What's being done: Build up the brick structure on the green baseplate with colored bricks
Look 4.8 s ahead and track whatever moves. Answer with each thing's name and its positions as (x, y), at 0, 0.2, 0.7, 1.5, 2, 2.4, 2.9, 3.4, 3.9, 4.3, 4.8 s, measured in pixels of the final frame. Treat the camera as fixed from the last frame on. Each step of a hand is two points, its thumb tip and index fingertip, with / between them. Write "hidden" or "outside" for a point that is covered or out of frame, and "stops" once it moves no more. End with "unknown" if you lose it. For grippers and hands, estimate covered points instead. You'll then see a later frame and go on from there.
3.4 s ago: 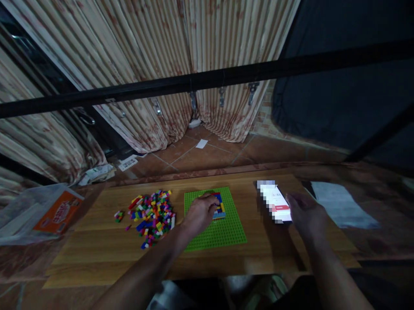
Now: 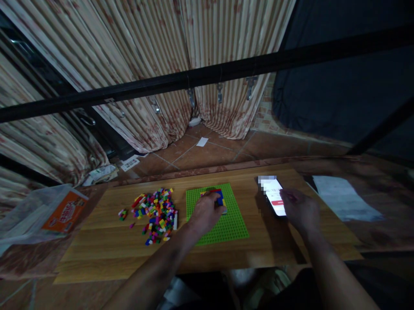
long red brick: (138, 201) (138, 201) (138, 201) (138, 201) (138, 201) (138, 201) (138, 201) (138, 201) (138, 201) (139, 201) (149, 203)
left hand: (223, 209)/(223, 201) (218, 209)/(224, 200) (219, 210)/(223, 203) (225, 225)/(222, 204) (220, 221)/(223, 204) (217, 216)/(215, 197) (172, 237)/(171, 219) (147, 253)/(147, 233) (148, 233)/(146, 218) (137, 206)/(138, 200) (141, 213)/(147, 209)
right hand: (283, 193)/(281, 193) (283, 193)/(280, 193) (282, 194)/(280, 194) (282, 194)/(280, 194) (283, 192)/(281, 193) (296, 194)/(295, 194) (248, 205)/(247, 198) (239, 213)/(237, 207) stops

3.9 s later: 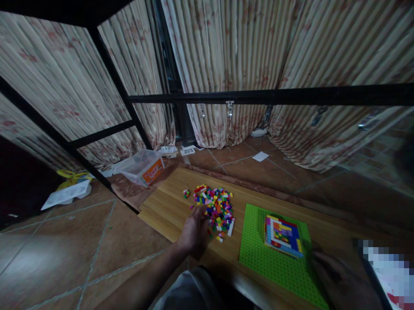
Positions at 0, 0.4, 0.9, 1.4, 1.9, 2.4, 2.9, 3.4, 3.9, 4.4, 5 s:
long red brick: (201, 189) (202, 187) (213, 194) (229, 205) (265, 219) (285, 231) (284, 237) (284, 234) (247, 223) (226, 218) (220, 218)
left hand: (205, 219)/(207, 206) (199, 190)/(200, 185) (202, 198)/(206, 197) (229, 211)/(232, 206) (268, 226)/(273, 225) (285, 234)/(294, 236) (285, 236)/(292, 242) (285, 239)/(291, 244) (248, 225)/(253, 227) (226, 221)/(229, 223) (216, 212)/(220, 212)

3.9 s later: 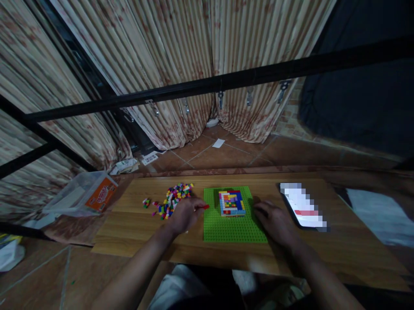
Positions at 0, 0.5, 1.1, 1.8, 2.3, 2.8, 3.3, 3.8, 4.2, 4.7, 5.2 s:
long red brick: (204, 208) (188, 212) (184, 213) stops
small green brick: hidden hidden hidden hidden hidden hidden (211, 219) (212, 226) (210, 235) (212, 240) (234, 216)
small red brick: hidden hidden hidden hidden hidden hidden (212, 227) (208, 224) (207, 235) (181, 225) (160, 216)
left hand: (203, 209)/(208, 209) (187, 214)/(190, 215) (177, 210)/(182, 208) (174, 197)/(179, 193) (177, 199)/(179, 198) (190, 199)/(188, 199) (205, 228)/(211, 220) (206, 232)/(209, 224) (208, 235)/(210, 238) (207, 231)/(207, 238) (164, 216)/(165, 217)
right hand: (256, 210)/(252, 210) (257, 212)/(253, 210) (257, 212)/(253, 210) (256, 212)/(253, 210) (256, 212)/(253, 210) (256, 210)/(252, 208) (219, 226)/(207, 214) (212, 232)/(211, 227) (207, 240)/(208, 241) (212, 242)/(213, 245) (234, 218)/(237, 214)

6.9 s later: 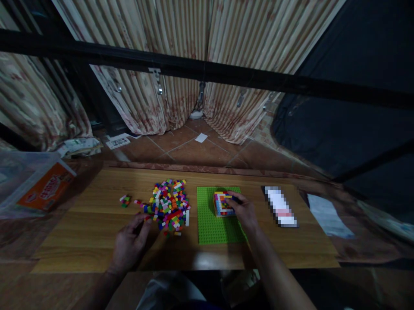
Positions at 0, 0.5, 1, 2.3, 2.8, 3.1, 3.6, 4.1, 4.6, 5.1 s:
small red brick: (147, 219) (147, 223) (150, 223) (228, 199) stops
right hand: (226, 198)/(227, 193) (186, 221)/(181, 217) (154, 222)/(150, 223) (229, 199)/(228, 197) stops

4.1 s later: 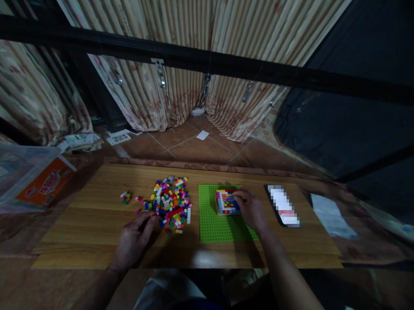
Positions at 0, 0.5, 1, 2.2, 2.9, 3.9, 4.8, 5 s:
right hand: (235, 196)/(231, 197) (234, 198)/(230, 196) (233, 196)/(231, 197) (232, 197)/(235, 194) (231, 195)/(233, 192) (156, 223)/(145, 223) (188, 220)/(179, 218) (225, 214)/(221, 210)

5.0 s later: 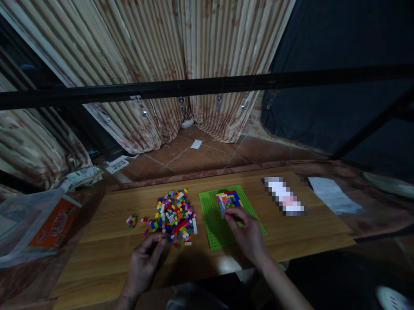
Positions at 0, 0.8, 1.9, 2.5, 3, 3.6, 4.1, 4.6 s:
left hand: (164, 243)/(164, 239) (165, 241)/(165, 237) (166, 240)/(166, 237) (166, 241)/(166, 237) (166, 240)/(167, 237) (165, 241)/(167, 231) (166, 243)/(167, 233) (169, 245)/(170, 241)
right hand: (227, 216)/(223, 213) (228, 202)/(223, 204) (227, 201)/(223, 206) (228, 200)/(224, 198) (229, 200)/(226, 197) (224, 199)/(223, 199) (168, 242)/(166, 238) (168, 240)/(166, 244)

